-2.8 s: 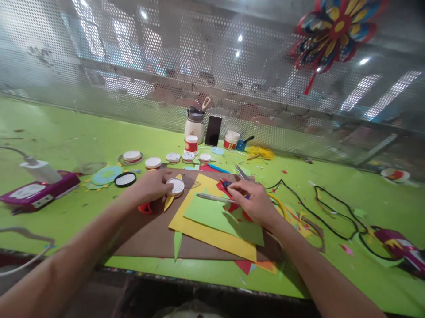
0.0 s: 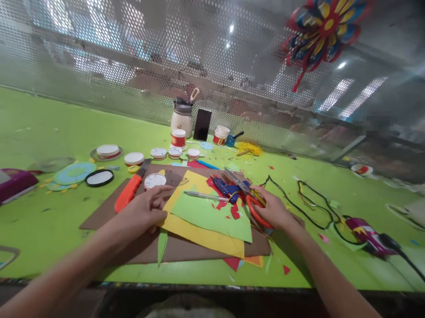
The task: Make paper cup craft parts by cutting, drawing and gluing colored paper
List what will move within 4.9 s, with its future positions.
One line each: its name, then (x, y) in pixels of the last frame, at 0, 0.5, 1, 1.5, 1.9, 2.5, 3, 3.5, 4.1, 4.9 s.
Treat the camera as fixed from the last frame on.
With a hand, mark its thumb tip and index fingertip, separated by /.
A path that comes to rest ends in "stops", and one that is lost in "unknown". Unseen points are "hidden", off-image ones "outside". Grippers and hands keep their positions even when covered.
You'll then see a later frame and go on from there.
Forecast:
scissors with red and yellow handles: (247, 195) (265, 197) (264, 228) (286, 227) (291, 268) (290, 248) (322, 276) (332, 272) (314, 250) (287, 239)
large yellow paper sheet: (199, 233) (200, 230) (201, 226) (202, 222) (205, 223) (200, 217) (200, 218) (194, 220) (195, 222) (194, 228)
left hand: (171, 216)/(177, 192) (176, 208)/(176, 191) unknown
right hand: (255, 204)/(249, 188) (264, 205)/(259, 188) (266, 251)/(256, 227) (287, 246)/(281, 223) (293, 299)/(278, 264) (284, 262)/(277, 244) (323, 312)/(305, 277) (342, 311)/(319, 279) (326, 263)/(320, 280) (298, 255)/(287, 265)

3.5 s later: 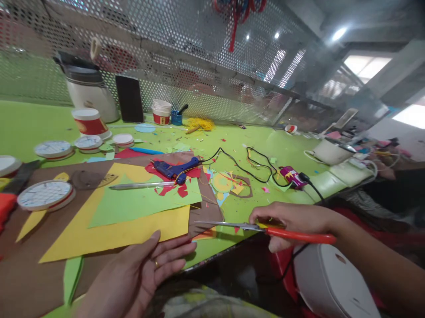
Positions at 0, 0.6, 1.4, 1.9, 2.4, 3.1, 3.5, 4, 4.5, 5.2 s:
scissors with red and yellow handles: (262, 228) (247, 218) (228, 219) (225, 218) (225, 218) (222, 219) (213, 220) (215, 222) (201, 221) (191, 222)
large yellow paper sheet: (126, 230) (128, 232) (130, 238) (129, 237) (127, 236) (127, 236) (127, 238) (121, 235) (121, 236) (118, 236)
left hand: (170, 236)/(180, 232) (170, 239)/(184, 242) (181, 237)/(193, 246) (181, 239)/(195, 249) (181, 238)/(197, 246) (174, 237)/(194, 247) (172, 236)/(193, 247) (154, 239)/(176, 245) (158, 243)/(177, 250) (154, 243)/(180, 262)
right hand: (270, 254)/(257, 234) (255, 225)/(256, 236) (232, 228)/(230, 236) (227, 226)/(229, 237) (228, 227)/(230, 237) (225, 225)/(229, 239) (212, 228)/(218, 237) (215, 231)/(207, 239) (198, 229)/(205, 239) (189, 229)/(195, 240)

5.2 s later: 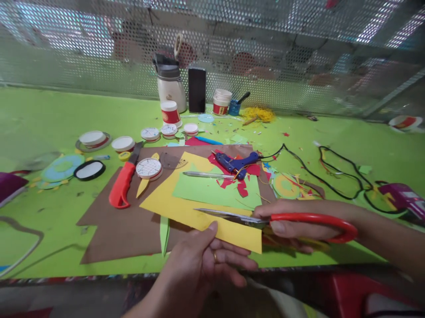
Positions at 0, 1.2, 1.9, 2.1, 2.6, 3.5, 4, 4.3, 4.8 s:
scissors with red and yellow handles: (264, 221) (261, 223) (252, 219) (246, 220) (244, 223) (217, 217) (216, 216) (236, 181) (233, 182)
large yellow paper sheet: (189, 208) (187, 210) (180, 206) (178, 207) (171, 210) (158, 201) (159, 191) (196, 175) (215, 190)
yellow paper strip: hidden hidden hidden hidden hidden (218, 245) (217, 263) (189, 215) (208, 150)
left hand: (222, 226)/(247, 254) (205, 224)/(211, 234) (204, 222)/(217, 233) (205, 224)/(213, 242) (188, 218)/(212, 226) (187, 223)/(215, 232) (187, 231)/(218, 243) (171, 191)/(178, 197) (192, 149)/(195, 148)
right hand: (271, 231)/(263, 239) (264, 236)/(258, 240) (254, 238)/(253, 240) (246, 236)/(247, 237) (243, 243)/(242, 237) (215, 238)/(223, 234) (211, 241)/(220, 229) (236, 184)/(234, 173) (245, 165)/(239, 163)

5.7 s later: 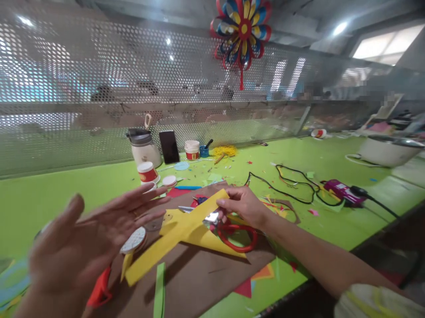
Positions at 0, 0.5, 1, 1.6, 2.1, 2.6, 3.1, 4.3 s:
yellow paper strip: (178, 233) (206, 262) (191, 253) (184, 256) (176, 300) (178, 299) (178, 297) (197, 284)
left hand: (96, 188)/(154, 189) (204, 240)/(210, 235) (199, 254)/(210, 242) (202, 228)/(201, 271) (207, 228)/(203, 259) (204, 226)/(201, 248) (203, 225)/(199, 259) unknown
right hand: (217, 203)/(217, 208) (203, 225)/(209, 228) (211, 220)/(207, 218) (220, 227)/(216, 225) (215, 220)/(212, 217) (212, 230)/(204, 215) (206, 217)/(213, 222) (207, 240)/(199, 234)

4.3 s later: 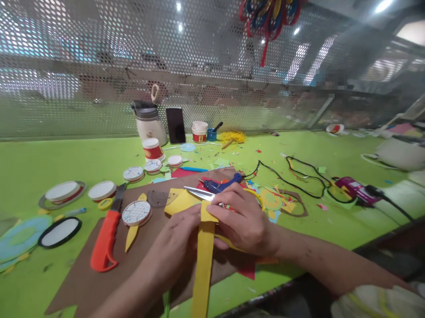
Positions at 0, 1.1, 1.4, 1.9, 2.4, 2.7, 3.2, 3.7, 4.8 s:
yellow paper strip: (204, 263) (206, 261) (205, 260) (205, 260) (208, 261) (203, 261) (195, 259) (182, 264) (196, 219)
right hand: (215, 222)/(207, 215) (213, 208)/(218, 210) (213, 203)/(217, 209) (213, 205)/(216, 210) (212, 203)/(216, 210) (215, 198)/(218, 210) (219, 205)/(225, 217) (216, 208)/(221, 224) (212, 211)/(216, 212)

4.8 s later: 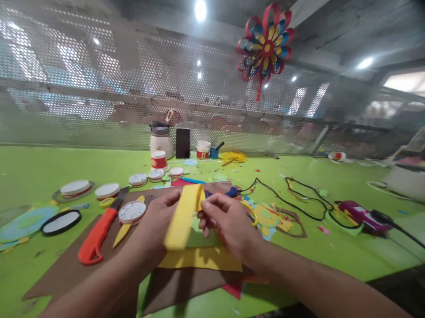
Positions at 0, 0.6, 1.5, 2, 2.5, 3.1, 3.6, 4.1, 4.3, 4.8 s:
scissors with red and yellow handles: (244, 210) (244, 210) (216, 215) (232, 217) (232, 218) (230, 222) (230, 223) (229, 225) (230, 225) (230, 219)
yellow paper strip: (185, 212) (210, 193) (186, 189) (178, 182) (192, 186) (196, 185) (195, 188) (208, 194) (212, 216) hidden
small folded yellow paper piece: hidden hidden hidden hidden hidden hidden hidden (185, 207) (183, 209) (182, 195)
left hand: (200, 201)/(199, 204) (206, 212)/(204, 218) (182, 199)/(179, 201) (173, 191)/(172, 195) (185, 194)/(186, 198) (188, 197)/(186, 201) (188, 197)/(186, 202) (189, 201)/(189, 205) (188, 204)/(186, 208) (183, 194)/(183, 195)
right hand: (199, 205)/(204, 211) (206, 195)/(211, 204) (237, 230)/(217, 207) (239, 238)/(231, 227) (223, 229)/(224, 225) (217, 233)/(216, 225) (218, 233)/(218, 229) (215, 236)/(217, 231) (216, 234)/(220, 232) (230, 229)/(228, 216)

